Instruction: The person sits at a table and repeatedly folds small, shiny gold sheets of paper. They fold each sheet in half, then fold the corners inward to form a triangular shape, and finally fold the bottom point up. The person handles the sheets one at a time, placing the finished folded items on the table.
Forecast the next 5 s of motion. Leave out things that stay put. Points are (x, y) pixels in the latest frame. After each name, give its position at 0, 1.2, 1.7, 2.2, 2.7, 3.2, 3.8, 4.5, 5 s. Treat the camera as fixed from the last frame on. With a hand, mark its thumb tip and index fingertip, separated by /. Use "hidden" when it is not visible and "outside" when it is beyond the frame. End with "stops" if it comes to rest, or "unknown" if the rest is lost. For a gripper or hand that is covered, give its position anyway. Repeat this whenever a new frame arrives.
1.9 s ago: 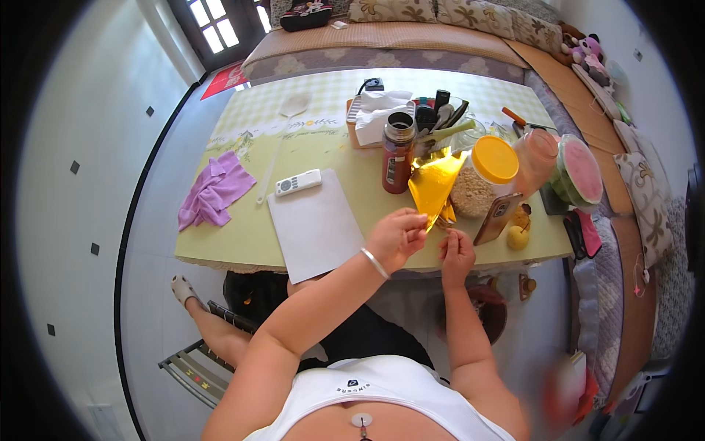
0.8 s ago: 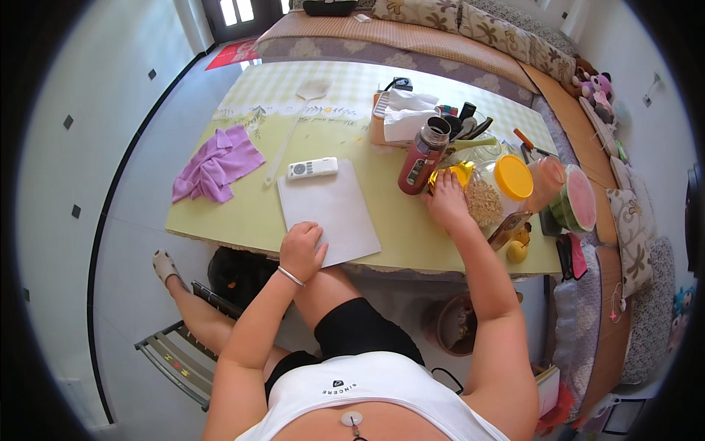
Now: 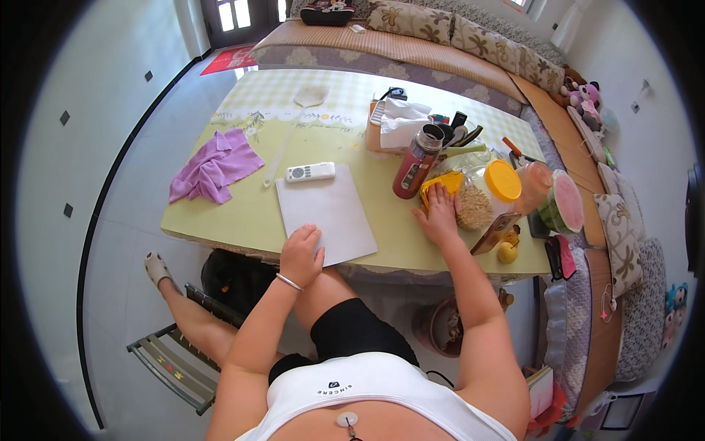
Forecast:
left hand: (320, 249)/(318, 231) (308, 237)/(306, 234) (289, 232)/(282, 218) (288, 227)/(288, 205) (292, 242)/(308, 228) (293, 223)/(282, 202) (284, 219)/(286, 220) (292, 236)/(284, 231) (289, 244)/(303, 230)
right hand: (412, 210)/(434, 186) (362, 220)/(364, 219) (356, 209)/(365, 214) (356, 210)/(366, 213) (337, 253)/(340, 216) (348, 210)/(350, 196) (352, 203)/(353, 208) (355, 218)/(360, 218) (336, 246)/(333, 223)

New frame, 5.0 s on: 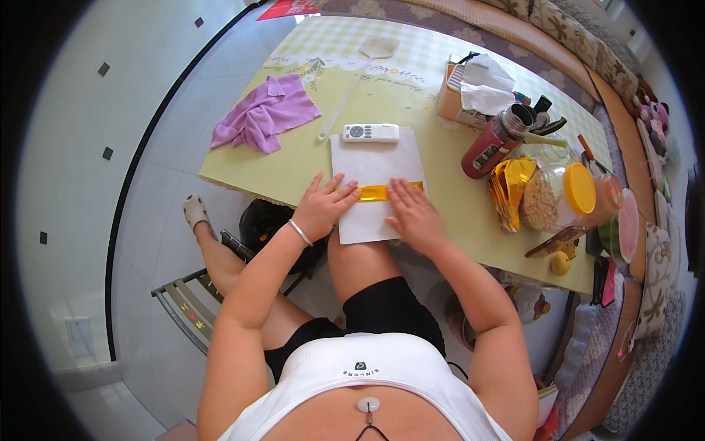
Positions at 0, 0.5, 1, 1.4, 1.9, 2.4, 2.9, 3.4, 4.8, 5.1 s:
shiny gold paper sheet: (376, 193) (386, 189) (382, 175) (388, 196) (380, 203) (384, 192) (384, 193) (382, 192) (375, 175) (376, 174)
left hand: (338, 205)/(356, 192) (374, 201)/(368, 196) (356, 171)/(366, 166) (363, 195)/(372, 184) (358, 218)/(359, 212) (360, 183)/(351, 178) (389, 236)/(383, 194) (388, 238)/(385, 193) (395, 192)/(386, 196) (392, 188)/(384, 194)
right hand: (390, 215)/(391, 189) (407, 194)/(408, 189) (416, 179)/(442, 133) (405, 230)/(406, 225) (401, 222)/(403, 217) (411, 192)/(421, 195) (412, 192)/(422, 196) (398, 199)/(409, 172) (414, 197)/(414, 182) (393, 226)/(399, 189)

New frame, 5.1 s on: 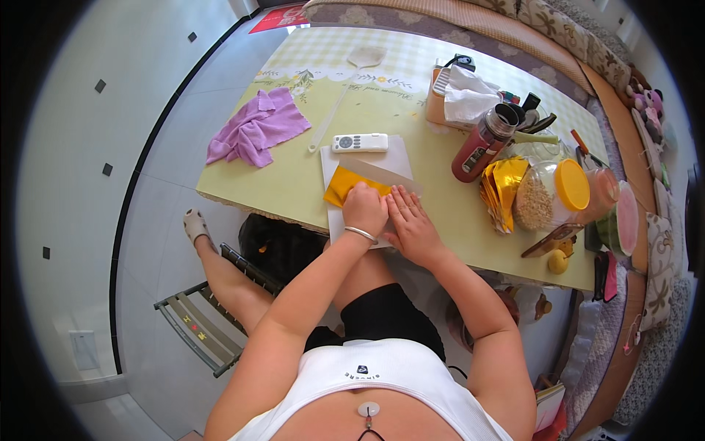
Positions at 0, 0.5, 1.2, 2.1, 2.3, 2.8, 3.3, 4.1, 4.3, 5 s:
shiny gold paper sheet: (367, 183) (368, 186) (371, 212) (370, 205) (371, 204) (371, 203) (374, 208) (378, 214) (380, 232) (378, 222)
left hand: (383, 195)/(376, 201) (377, 210)/(368, 216) (340, 238)/(346, 225) (341, 215)/(347, 205) (346, 204)/(342, 201) (348, 204)/(342, 201) (356, 214)/(353, 206) (351, 240)/(348, 213) (354, 249)/(349, 224) (341, 229)/(339, 228)
right hand: (385, 234)/(390, 196) (377, 240)/(381, 201) (399, 247)/(387, 224) (373, 224)/(381, 222) (375, 218)/(384, 218) (376, 216)/(373, 197) (388, 214)/(386, 188) (408, 235)/(407, 201) (411, 246)/(408, 214) (420, 231)/(423, 226)

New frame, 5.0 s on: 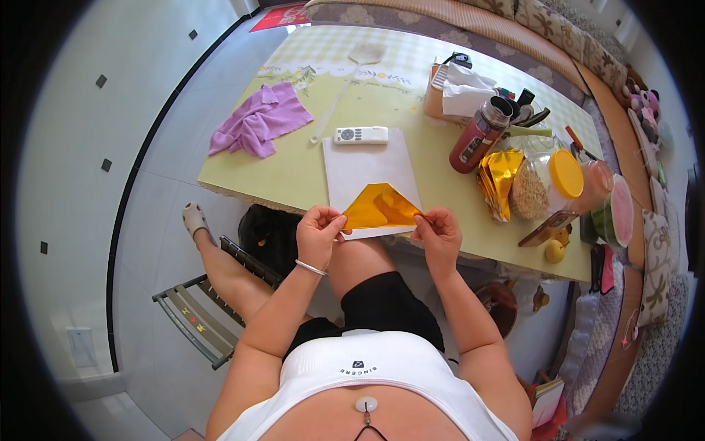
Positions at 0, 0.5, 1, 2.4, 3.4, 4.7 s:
shiny gold paper sheet: (379, 208) (379, 213) (434, 215) (500, 179) stops
left hand: (342, 217)/(341, 216) (339, 224)/(338, 209) (389, 228)/(386, 224) (452, 290)/(452, 290) (389, 263)/(391, 252) (355, 226)/(354, 225)
right hand: (420, 219)/(423, 214) (422, 220)/(419, 216) (483, 227)/(473, 222) (492, 236)/(491, 243) (486, 234)/(488, 238) (435, 225)/(437, 217)

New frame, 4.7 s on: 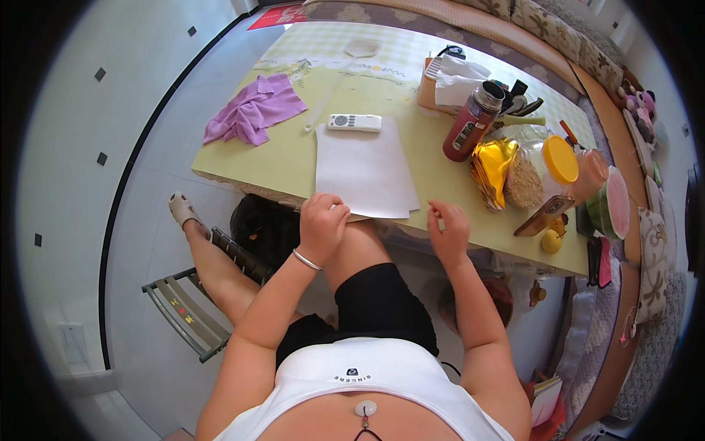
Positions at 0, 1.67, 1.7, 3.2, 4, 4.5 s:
shiny gold paper sheet: hidden (364, 162) (365, 162) (363, 168) (369, 177) (370, 176)
left hand: (347, 213)/(347, 211) (333, 172)/(321, 154) (333, 172)/(321, 153) (330, 163)/(329, 161) (333, 176)/(323, 180) (340, 176)/(348, 164)
right hand: (429, 212)/(431, 204) (400, 164)/(411, 169) (400, 164)/(410, 169) (402, 152)/(400, 149) (403, 173)/(409, 179) (402, 174)/(413, 169)

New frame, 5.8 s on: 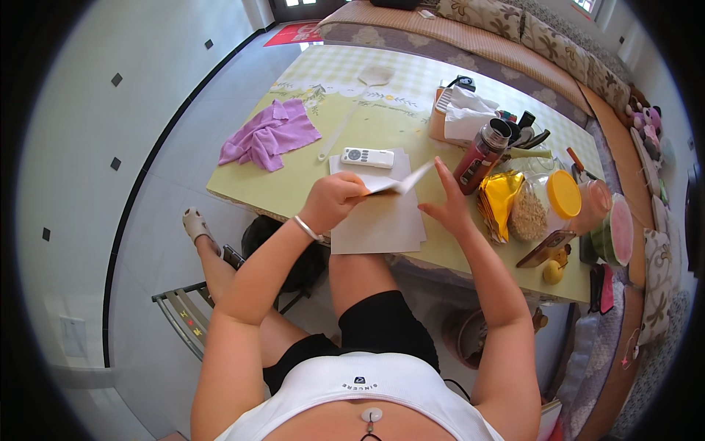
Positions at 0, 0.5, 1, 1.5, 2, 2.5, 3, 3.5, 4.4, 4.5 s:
shiny gold paper sheet: (391, 184) (383, 216) (377, 221) (377, 213) (371, 207) (373, 204) (373, 204) (374, 202) (372, 195) (370, 193)
left hand: (360, 200)/(368, 199) (375, 242)/(379, 216) (350, 243)/(354, 237) (352, 233)/(352, 229) (352, 213)/(345, 198) (384, 248)/(373, 205) (383, 245)/(364, 202) (385, 245)/(374, 202) (355, 217)/(351, 186) (366, 220)/(367, 200)
right hand: (421, 204)/(435, 160) (404, 241)/(405, 239) (395, 244)/(395, 239) (400, 227)/(401, 224) (392, 201)/(400, 199) (402, 197)/(409, 200) (397, 197)/(408, 198) (405, 195)/(413, 190) (394, 223)/(393, 207) (396, 221)/(395, 212)

